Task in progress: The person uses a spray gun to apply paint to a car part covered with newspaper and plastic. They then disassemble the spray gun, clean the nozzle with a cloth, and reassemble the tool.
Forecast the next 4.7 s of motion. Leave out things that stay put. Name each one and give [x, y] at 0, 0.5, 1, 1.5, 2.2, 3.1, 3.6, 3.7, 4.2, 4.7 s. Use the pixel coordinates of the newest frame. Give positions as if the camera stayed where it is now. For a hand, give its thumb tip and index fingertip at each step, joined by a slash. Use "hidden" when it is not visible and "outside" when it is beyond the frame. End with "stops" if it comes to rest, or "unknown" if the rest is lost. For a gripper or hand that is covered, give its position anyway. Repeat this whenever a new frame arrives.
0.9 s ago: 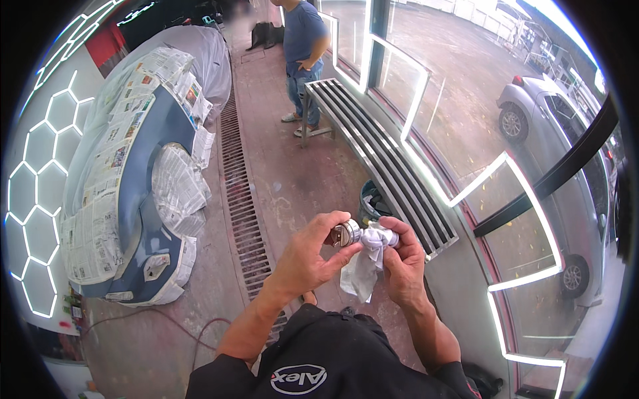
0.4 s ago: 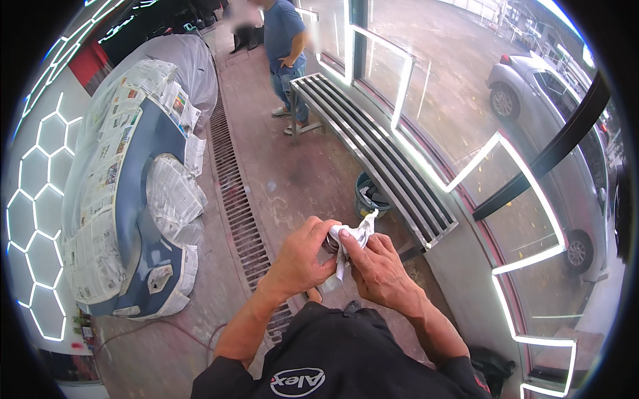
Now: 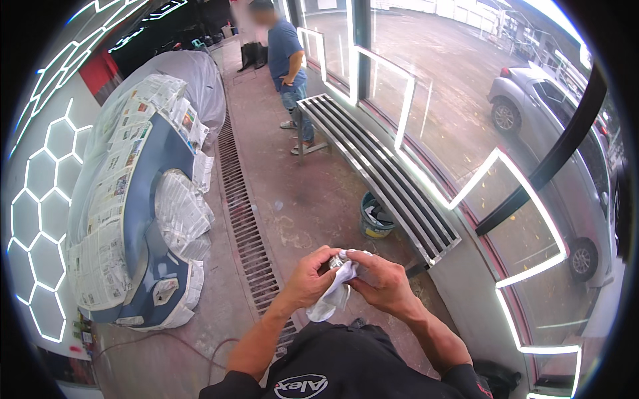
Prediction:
round metal spray gun air cap: [336, 262] [335, 252] [328, 247] [276, 249] [294, 244] [290, 236] [303, 236] [303, 232] [303, 220] hidden
white cleaning cloth: [334, 288] [341, 282] [346, 263] [346, 293] [322, 268] [354, 260] [346, 262] [327, 246] [321, 224] [307, 178]
left hand: [343, 269]/[346, 255] [336, 260]/[339, 244] [330, 248]/[333, 229] [255, 242]/[285, 243] [283, 247]/[298, 228] [274, 223]/[305, 213] [284, 226]/[316, 216] [302, 233]/[328, 221] [290, 217]/[303, 203] [280, 174]/[292, 171]
right hand: [349, 282]/[349, 251] [350, 275]/[344, 239] [344, 269]/[349, 242] [357, 289]/[360, 272] [322, 276]/[317, 245] [357, 253]/[364, 235] [351, 262]/[346, 239] [323, 267]/[313, 240] [314, 236]/[312, 217] [296, 186]/[298, 172]

